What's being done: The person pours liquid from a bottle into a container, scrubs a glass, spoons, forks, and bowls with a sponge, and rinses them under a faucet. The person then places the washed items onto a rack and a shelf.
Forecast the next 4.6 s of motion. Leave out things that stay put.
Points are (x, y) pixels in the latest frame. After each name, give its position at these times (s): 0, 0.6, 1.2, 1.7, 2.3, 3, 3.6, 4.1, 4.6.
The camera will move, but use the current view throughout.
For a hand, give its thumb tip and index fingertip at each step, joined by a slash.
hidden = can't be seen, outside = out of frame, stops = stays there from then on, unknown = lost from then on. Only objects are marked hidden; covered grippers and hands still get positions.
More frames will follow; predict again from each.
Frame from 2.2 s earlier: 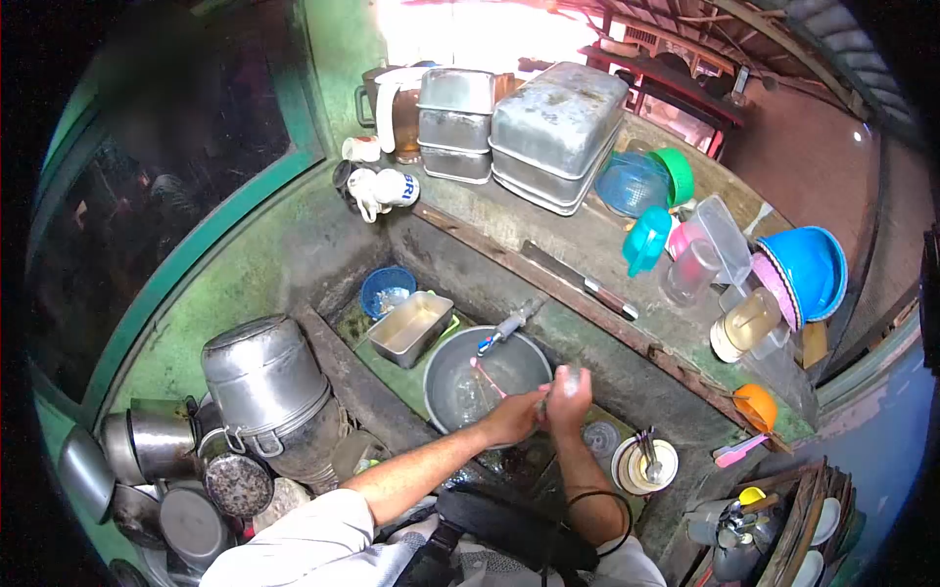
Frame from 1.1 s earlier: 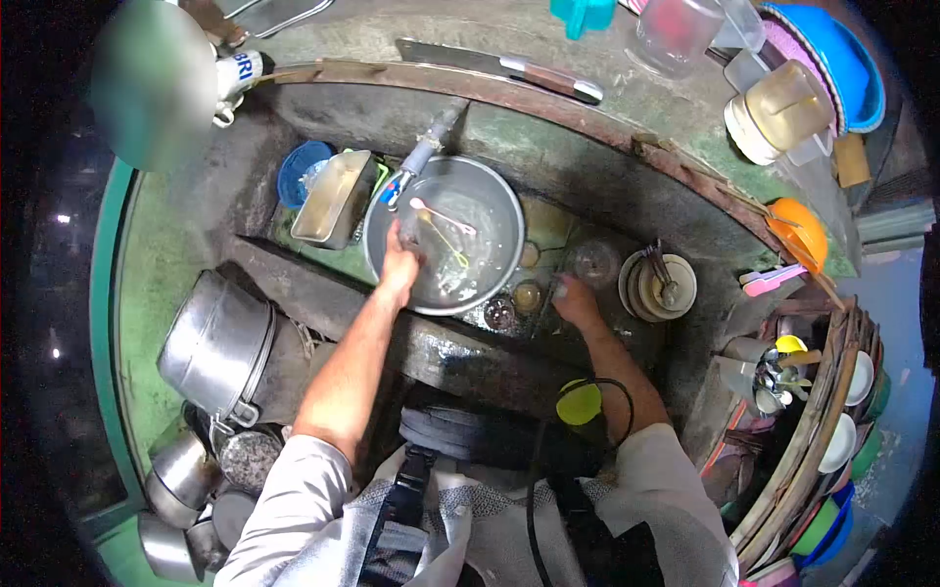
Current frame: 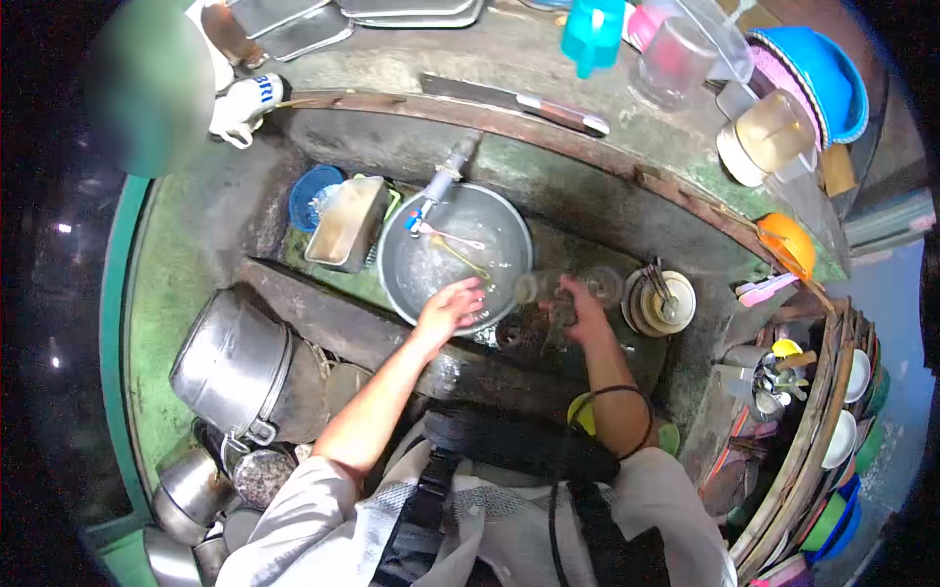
green scouring sponge: (561, 310) (604, 337) (661, 372) (624, 365) (592, 320) (513, 310) hidden hidden hidden
small clear drinking glass: (535, 288) (414, 241) (563, 309) (608, 339) (574, 316) (485, 317) (505, 296) (513, 304) (445, 295)
left hand: (469, 292)/(473, 278) (435, 252)/(415, 220) (548, 328)/(572, 300) (614, 325)/(610, 304) (555, 283)/(558, 290) (483, 353)/(501, 282) (489, 308)/(485, 251) (500, 318)/(521, 274) (449, 310)/(435, 273)
right hand: (563, 268)/(552, 279) (585, 327)/(589, 320) (650, 361)/(671, 347) (610, 371)/(607, 349) (561, 329)/(565, 316) (518, 259)/(533, 286) (522, 249)/(498, 256) (504, 314)/(504, 299) (549, 337)/(549, 324)

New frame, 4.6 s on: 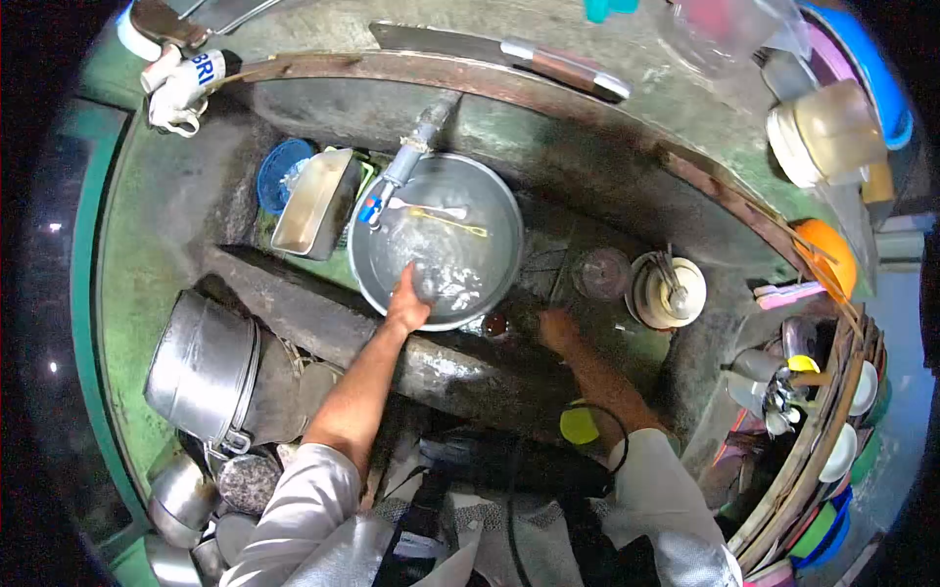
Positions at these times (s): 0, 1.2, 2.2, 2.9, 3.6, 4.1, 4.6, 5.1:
green scouring sponge: hidden (497, 308) (617, 379) (530, 347) (543, 328) hidden hidden hidden
small clear drinking glass: (529, 318) (373, 248) (576, 401) (463, 405) (439, 420) (490, 337) (519, 336) (420, 276)
left hand: (428, 300)/(413, 259) (412, 260)/(384, 220) (548, 377)/(578, 325) (475, 286)/(504, 305) (500, 368)/(507, 303) (515, 325)/(487, 255) (510, 324)/(530, 270) (428, 302)/(415, 256)
right hand: (543, 325)/(543, 311) (476, 325)/(485, 296) (602, 384)/(615, 352) (504, 351)/(513, 332) (507, 308)/(506, 306) (565, 276)/(559, 257) (523, 273)/(514, 260) (508, 337)/(504, 332)

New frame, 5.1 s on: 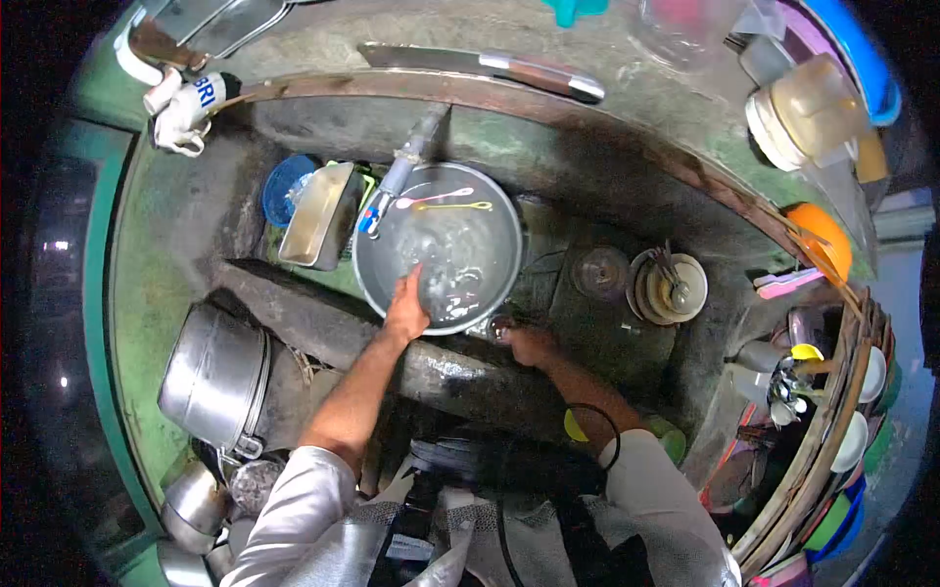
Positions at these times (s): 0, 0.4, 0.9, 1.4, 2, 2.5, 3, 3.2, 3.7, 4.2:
green scouring sponge: hidden (563, 353) (572, 370) (477, 313) (605, 426) (644, 401) (588, 417) (640, 377) (616, 363) (569, 354)
clear glass mug: (502, 327) (535, 327) (539, 323) (403, 256) (392, 232) (546, 343) (552, 383) (605, 353) (576, 342) (519, 334)
left hand: (431, 307)/(417, 263) (452, 338)/(439, 304) (535, 359)/(525, 292) (425, 279)/(395, 235) (415, 259)/(396, 215) (536, 363)/(573, 316) (581, 392)/(599, 363) (596, 357)/(609, 313) (556, 347)/(579, 294) (478, 295)/(503, 290)
right hand: (512, 339)/(507, 334) (553, 323)/(549, 326) (588, 317)/(568, 327) (466, 315)/(468, 299) (629, 410)/(631, 397) (634, 402)/(662, 378) (579, 434)/(580, 398) (607, 387)/(636, 347) (592, 371)/(611, 323) (549, 342)/(561, 296)

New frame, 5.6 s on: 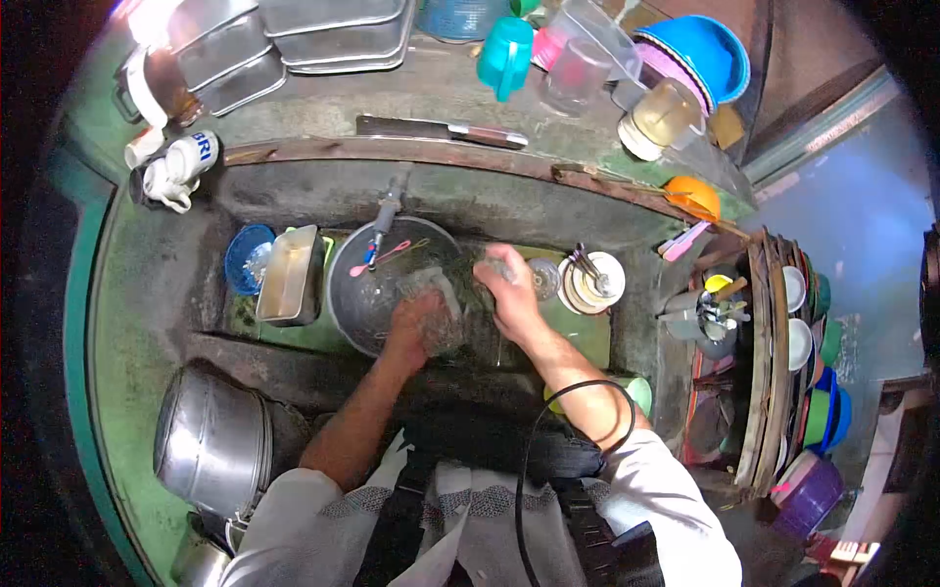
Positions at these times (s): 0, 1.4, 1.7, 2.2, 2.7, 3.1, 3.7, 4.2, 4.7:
green scouring sponge: (492, 274) hidden hidden (619, 400) (625, 402) (621, 380) (508, 289) (471, 287) (481, 305)
bunch of metal spoons and forks: (589, 269) (557, 295) (506, 307) (427, 361) (468, 367) (479, 363) (440, 356) (450, 343) (450, 332)
left hand: (439, 293)/(439, 277) (528, 290)/(533, 306) (512, 303)/(514, 296) (436, 353)/(433, 350) (481, 363)/(479, 357) (494, 353)/(493, 349) (457, 346)/(456, 349) (472, 343)/(473, 342) (467, 330)/(474, 339)
right hand: (470, 270)/(476, 252) (567, 323)/(568, 316) (532, 338)/(526, 326) (615, 399)/(619, 395) (637, 390)/(638, 385) (631, 360)/(625, 361) (503, 264)/(513, 249) (481, 259)/(495, 238) (482, 267)/(476, 270)

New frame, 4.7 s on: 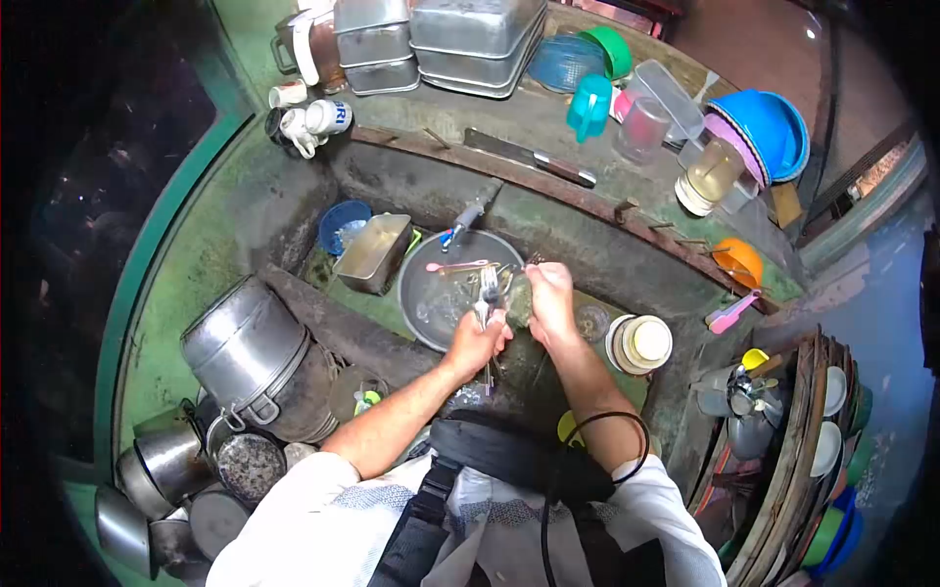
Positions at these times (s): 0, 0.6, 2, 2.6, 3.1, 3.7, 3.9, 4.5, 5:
green scouring sponge: (521, 298) (479, 332) (500, 267) (473, 282) (475, 271) (505, 292) (513, 285) (481, 353) (473, 305)
bunch of metal spoons and forks: (488, 308) (429, 273) (457, 303) (437, 307) (437, 304) (437, 311) (445, 312) (412, 287) (438, 305)
left hand: (503, 314)/(506, 324) (447, 258)/(448, 267) (473, 303)/(470, 318) (457, 305)/(455, 308) (456, 302)/(455, 316) (457, 311)/(462, 313) (462, 309)/(467, 304) (429, 270)/(431, 278) (452, 304)/(460, 307)
right hand: (531, 265)/(526, 267) (466, 315)/(470, 316) (502, 235)/(506, 233) (476, 247)/(477, 245) (473, 248)/(483, 245) (512, 226)/(503, 252) (527, 224)/(513, 245) (459, 321)/(459, 331) (473, 267)/(475, 258)

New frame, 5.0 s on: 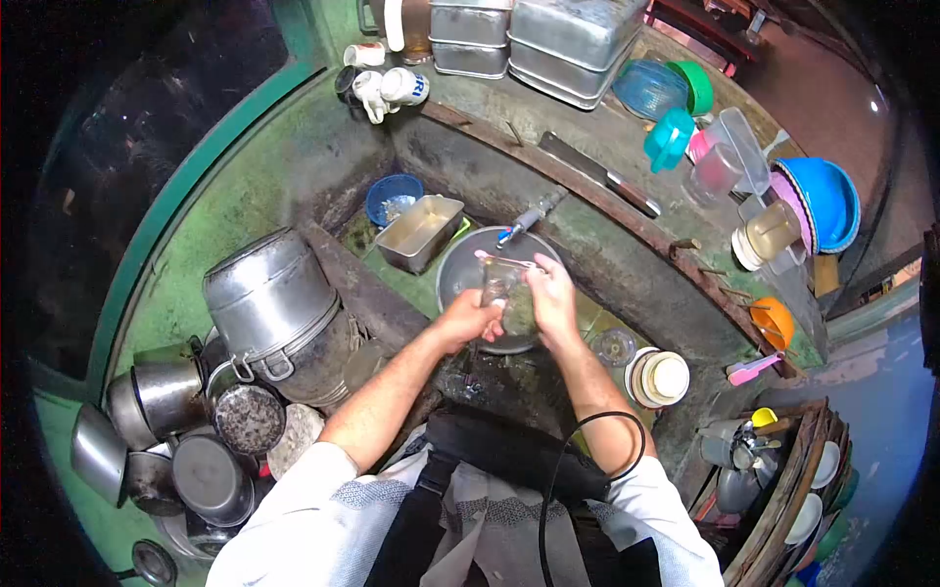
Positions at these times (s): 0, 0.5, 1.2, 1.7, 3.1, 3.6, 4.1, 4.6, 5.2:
green scouring sponge: (520, 308) (549, 293) (550, 295) (562, 275) (520, 291) (526, 296) (548, 289) (546, 290) (565, 260)
bunch of metal spoons and forks: (486, 301) (497, 313) (492, 317) (499, 287) (491, 306) (502, 311) (509, 316) (508, 310) (522, 304)
left hand: (501, 303)/(507, 308) (490, 325)/(498, 314) (512, 315)/(522, 320) (511, 291)/(509, 292) (506, 301)/(514, 297) (520, 312)/(519, 312) (526, 311)/(529, 309) (527, 307)/(529, 308) (532, 308)/(537, 305)
right hand: (529, 271)/(531, 262) (566, 238)/(558, 249) (588, 257)/(568, 251) (595, 215)/(592, 235) (518, 277)/(528, 270) (548, 267)/(551, 265) (570, 252)/(567, 254) (554, 264)/(563, 257) (559, 248)/(578, 237)

